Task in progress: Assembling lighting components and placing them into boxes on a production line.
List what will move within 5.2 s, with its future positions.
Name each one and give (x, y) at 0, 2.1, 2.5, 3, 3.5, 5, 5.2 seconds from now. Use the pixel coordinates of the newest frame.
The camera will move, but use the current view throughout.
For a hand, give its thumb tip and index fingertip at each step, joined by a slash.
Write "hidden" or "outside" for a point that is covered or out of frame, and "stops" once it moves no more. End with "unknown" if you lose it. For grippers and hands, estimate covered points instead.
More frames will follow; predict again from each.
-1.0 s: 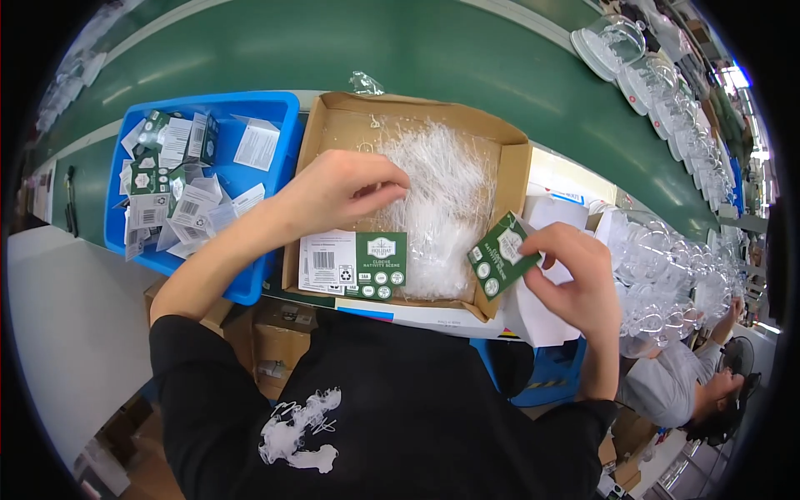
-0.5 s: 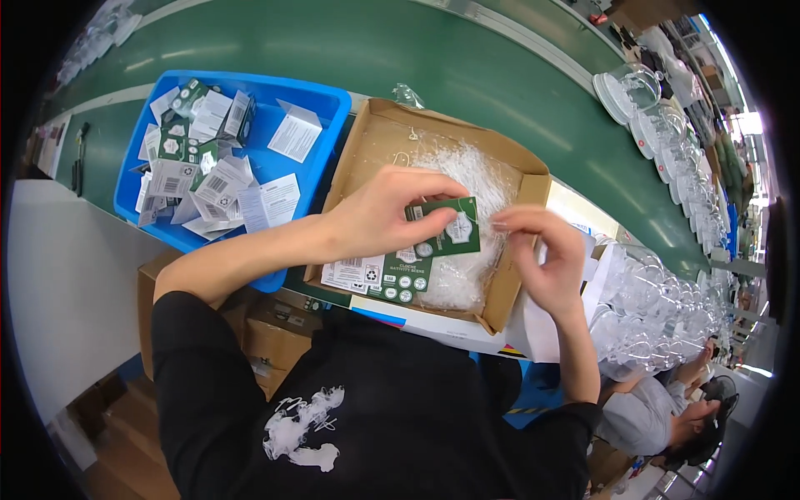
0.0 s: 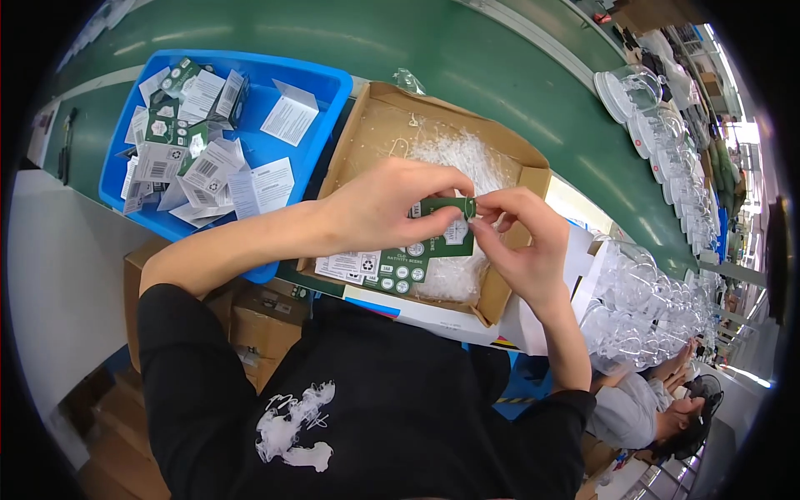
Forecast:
green and white folded hang tag: (442, 227) (390, 290) (393, 298) (421, 261) (439, 253) (413, 277) (414, 281)
thin clear plastic tag loop: (474, 214) hidden (426, 250) (443, 223) (444, 218) (433, 243) (436, 246)
left hand: (450, 214)/(467, 194) (415, 244)/(404, 245) (420, 252)/(410, 250) (438, 217)/(429, 222) (436, 216)/(435, 218) (412, 237)/(423, 235) (416, 239)/(427, 237)
right hand: (475, 224)/(481, 205) (427, 251)/(436, 244) (433, 259)/(445, 251) (445, 233)/(450, 223) (443, 225)/(453, 212) (444, 246)/(447, 243) (448, 249)/(454, 247)

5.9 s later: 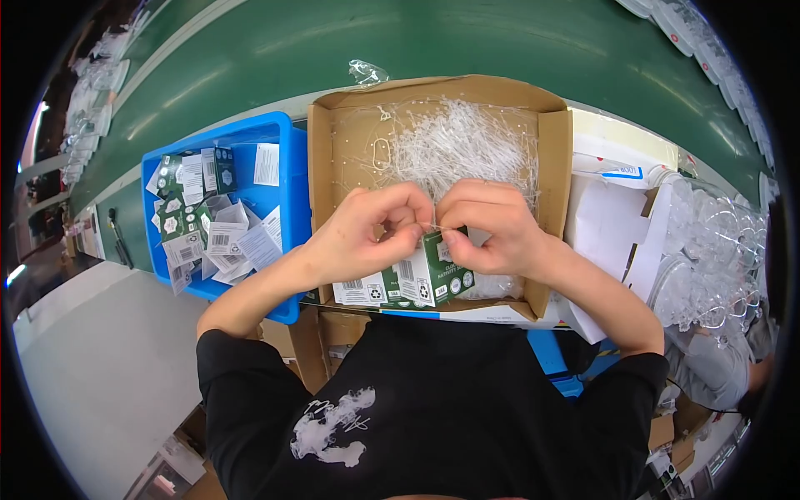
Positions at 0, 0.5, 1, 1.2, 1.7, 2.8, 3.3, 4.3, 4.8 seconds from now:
green and white folded hang tag: (432, 269) (426, 243) (235, 170) stops
green and white folded hang tag: (381, 285) (381, 285) (381, 285) (381, 285) (381, 285) (381, 285) (385, 182) (429, 171) (436, 183)
thin clear plastic tag loop: (434, 227) (415, 206) hidden hidden hidden hidden hidden hidden hidden
left hand: (412, 234)/(421, 226) (399, 202)/(407, 193) (213, 134)/(221, 132) (223, 134)/(227, 122) (397, 232)/(385, 206) (357, 225)/(352, 209) (345, 139)/(363, 107) (410, 180)/(420, 140) (421, 176)/(434, 168)
right hand: (451, 234)/(452, 231) (467, 200)/(464, 197) (478, 182)/(467, 184) (479, 182)/(469, 182) (457, 191)/(452, 165) (434, 181)/(437, 171) (435, 158)/(432, 145) (466, 162)/(464, 150) (442, 204)/(442, 192)

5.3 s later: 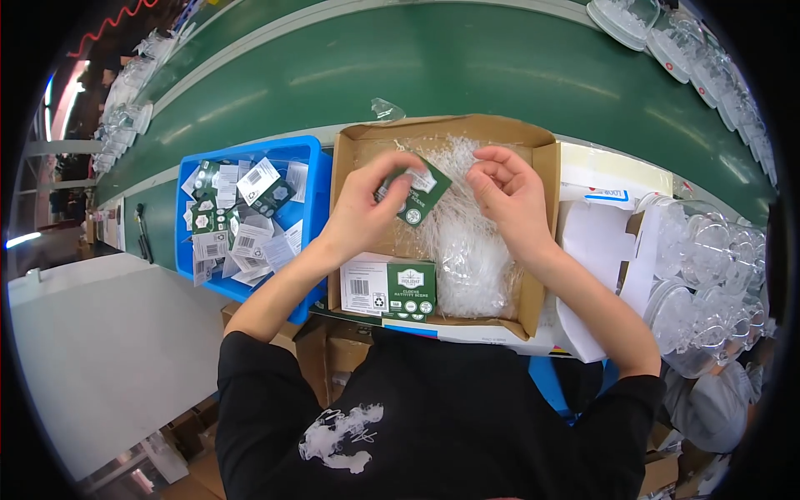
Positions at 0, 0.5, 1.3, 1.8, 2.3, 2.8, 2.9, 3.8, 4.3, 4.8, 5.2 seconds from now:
green and white folded hang tag: (416, 189) (419, 198) (424, 206) (425, 206) (422, 207) (422, 206) (422, 206) (424, 206) (431, 205) (425, 207) (434, 206)
thin clear plastic tag loop: (472, 167) (464, 185) (451, 189) (453, 188) (443, 207) (450, 204) (450, 204) (452, 202) (451, 198) (447, 195) (436, 203)
left hand: (410, 183)/(419, 164) (422, 191)/(427, 195) (427, 208)/(430, 177) (430, 213)/(432, 191) (433, 213)/(438, 191) (432, 217)/(434, 202) (432, 216)/(434, 202) (433, 215)/(438, 198) (432, 219)/(439, 200) (434, 217)/(442, 195) (424, 209)/(441, 195)
right hand: (472, 175)/(474, 157) (480, 169)/(479, 157) (455, 197)/(458, 203) (459, 189)/(459, 200) (445, 217)/(446, 225) (451, 208)/(451, 227) (452, 209)/(452, 229) (455, 208)/(458, 230) (453, 207)/(456, 229) (451, 195)/(451, 214) (445, 207)/(448, 219)

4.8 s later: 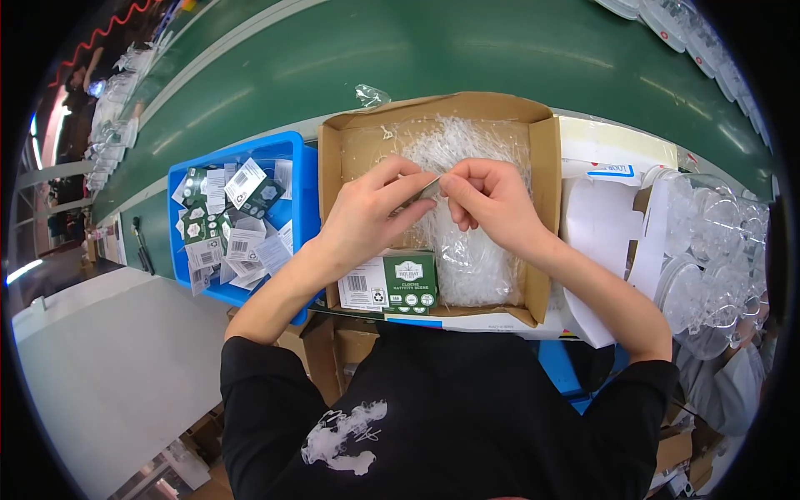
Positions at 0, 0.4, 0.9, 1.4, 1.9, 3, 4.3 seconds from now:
green and white folded hang tag: (418, 195) (426, 193) (427, 209) (453, 175) (459, 179) (466, 181) (467, 180)
thin clear plastic tag loop: (439, 180) (428, 190) (429, 185) (442, 186) (433, 195) (433, 202) (435, 207)
left hand: (428, 205)/(434, 181) (416, 197)/(432, 181) (408, 185)/(414, 178) (419, 198)/(426, 191) (417, 202)/(430, 188) (423, 206)/(427, 197) (425, 215)/(433, 176)
right hand: (443, 180)/(445, 200) (438, 193)/(443, 205) (442, 192)/(442, 195) (464, 156)/(453, 164) (445, 197)/(437, 189) (443, 206)/(440, 194) (445, 209)/(444, 201)

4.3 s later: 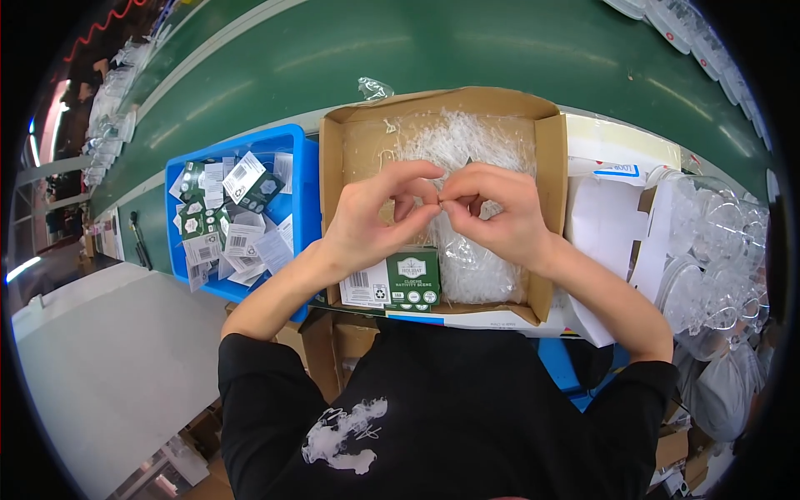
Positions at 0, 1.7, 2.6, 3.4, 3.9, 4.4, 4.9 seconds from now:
green and white folded hang tag: (472, 177) (472, 180) (441, 176) hidden hidden hidden hidden
green and white folded hang tag: (389, 279) (389, 279) (389, 279) (389, 279) (391, 286) (392, 261) (393, 246)
thin clear plastic tag loop: (440, 204) (435, 210) (414, 167) hidden hidden hidden hidden
left hand: (429, 212)/(439, 172) (431, 212)/(395, 202) (406, 172)/(391, 163) (383, 202)/(378, 180) (408, 269)/(412, 245) (405, 241)/(410, 232) (407, 219)/(409, 214)
right hand: (450, 206)/(449, 198) (448, 217)/(443, 209) (466, 190)/(460, 179) (452, 200)/(446, 170) (450, 200)/(452, 194) (463, 180)/(454, 175) (464, 176)/(453, 170)

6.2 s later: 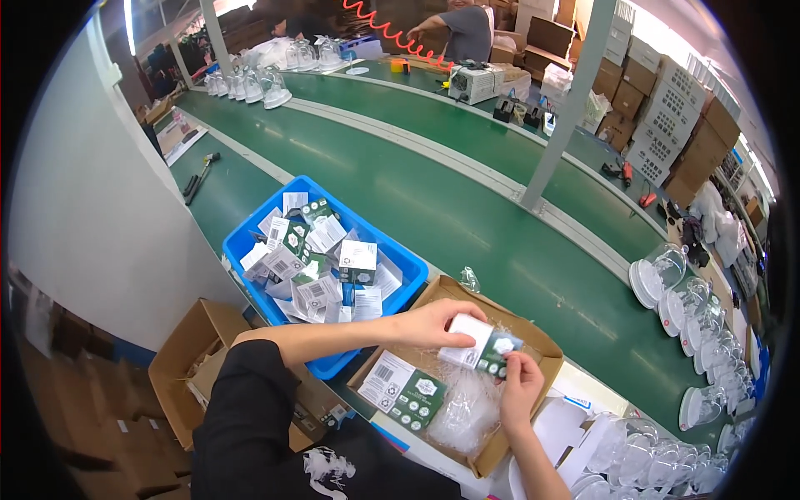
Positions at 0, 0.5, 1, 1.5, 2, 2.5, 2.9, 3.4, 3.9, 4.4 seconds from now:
green and white folded hang tag: (482, 346) (470, 343) (463, 357) (473, 361) (465, 382) (465, 380) (461, 389) (480, 389) (475, 401) (486, 395)
left hand: (474, 343)/(487, 325) (455, 318)/(467, 299) (457, 361)/(474, 349) (471, 360)/(469, 357) (465, 381)/(462, 378) (464, 377)/(462, 374) (464, 388)/(460, 384) (479, 360)/(481, 378) (477, 372)/(470, 381) (475, 369)/(470, 378)
right hand: (511, 357)/(503, 357) (475, 372)/(474, 366) (475, 368)/(472, 364) (485, 371)/(489, 364) (482, 373)/(486, 367) (478, 373)/(483, 367) (473, 383)/(478, 379) (486, 373)/(489, 370) (479, 379)/(481, 372) (509, 362)/(503, 360)

